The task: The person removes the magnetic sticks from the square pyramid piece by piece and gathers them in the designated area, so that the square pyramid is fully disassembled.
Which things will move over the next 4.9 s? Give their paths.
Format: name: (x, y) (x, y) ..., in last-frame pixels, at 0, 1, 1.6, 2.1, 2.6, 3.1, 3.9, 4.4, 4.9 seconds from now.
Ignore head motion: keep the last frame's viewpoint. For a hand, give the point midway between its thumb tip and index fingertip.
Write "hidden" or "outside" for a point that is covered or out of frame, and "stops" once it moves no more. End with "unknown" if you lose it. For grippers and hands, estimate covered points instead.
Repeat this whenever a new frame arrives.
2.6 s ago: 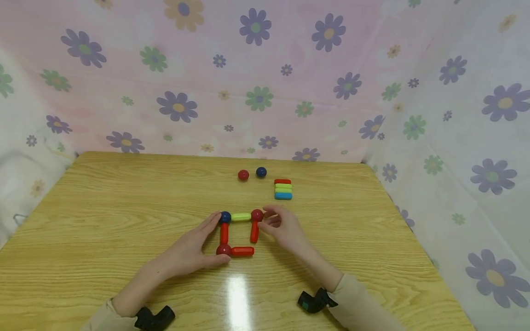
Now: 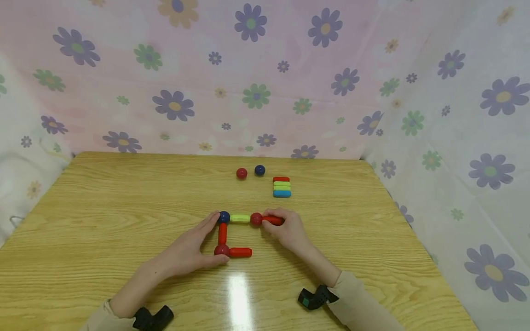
red magnetic stick: (272, 220) (280, 210) (284, 197) (285, 200) (284, 200) stops
right hand: (267, 221) (277, 209) (287, 198) (291, 198) (292, 199) (293, 199) (292, 199) (291, 192) (264, 208)

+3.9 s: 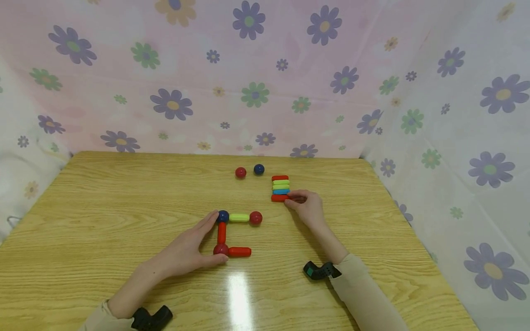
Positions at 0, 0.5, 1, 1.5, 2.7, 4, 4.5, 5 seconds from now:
red magnetic ball: (256, 218) (256, 218) (256, 218) (256, 217) (257, 216) (260, 213) (257, 210) (253, 197)
right hand: (291, 198) (290, 191) (263, 207) (254, 219) (255, 218) (255, 213) (257, 210) (254, 195)

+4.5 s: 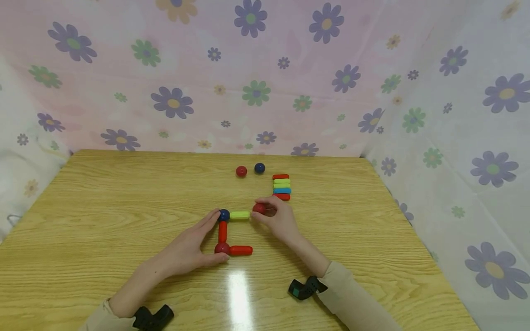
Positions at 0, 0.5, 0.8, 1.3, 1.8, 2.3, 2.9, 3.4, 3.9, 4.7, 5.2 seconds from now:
red magnetic ball: (258, 209) (254, 196) (253, 188) (250, 181) (251, 178) stops
right hand: (258, 209) (255, 195) (254, 186) (252, 178) (254, 176) (257, 176) (262, 177) (255, 200) (256, 220) (243, 251) (236, 251)

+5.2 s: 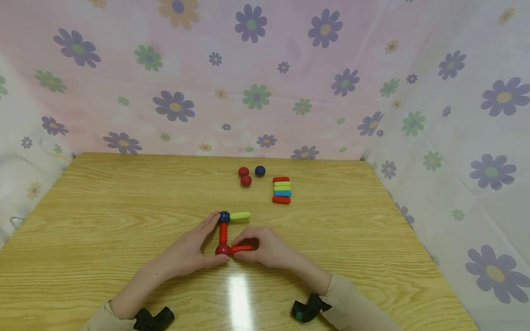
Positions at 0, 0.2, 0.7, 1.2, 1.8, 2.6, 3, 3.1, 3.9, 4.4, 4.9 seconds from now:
red magnetic stick: (241, 248) (241, 248) (242, 247) (242, 247) (245, 245) (264, 223) (281, 207) stops
right hand: (236, 253) (235, 253) (234, 253) (235, 252) (236, 250) (259, 226) (277, 208) (280, 206) (287, 209) (290, 208) (292, 206)

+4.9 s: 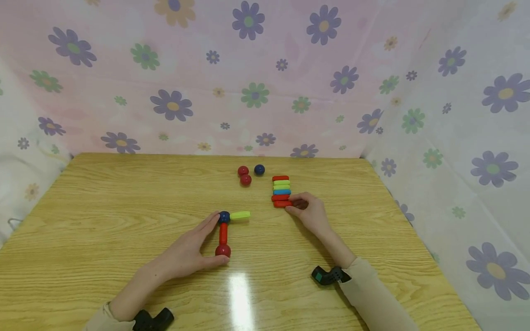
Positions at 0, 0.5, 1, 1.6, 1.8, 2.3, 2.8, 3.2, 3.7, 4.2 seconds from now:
right hand: (292, 205) (293, 204) (294, 202) (257, 200) (245, 206) (236, 216) (234, 218) (234, 219) (235, 220) (239, 213)

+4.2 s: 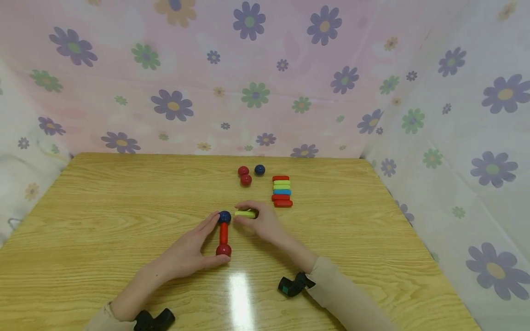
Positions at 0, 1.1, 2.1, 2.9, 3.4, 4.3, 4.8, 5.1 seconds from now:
yellow magnetic stick: (245, 214) (287, 205) (287, 210) stops
right hand: (239, 213) (288, 206) (292, 212) (296, 210) (296, 208) (272, 205) (232, 215) (231, 218)

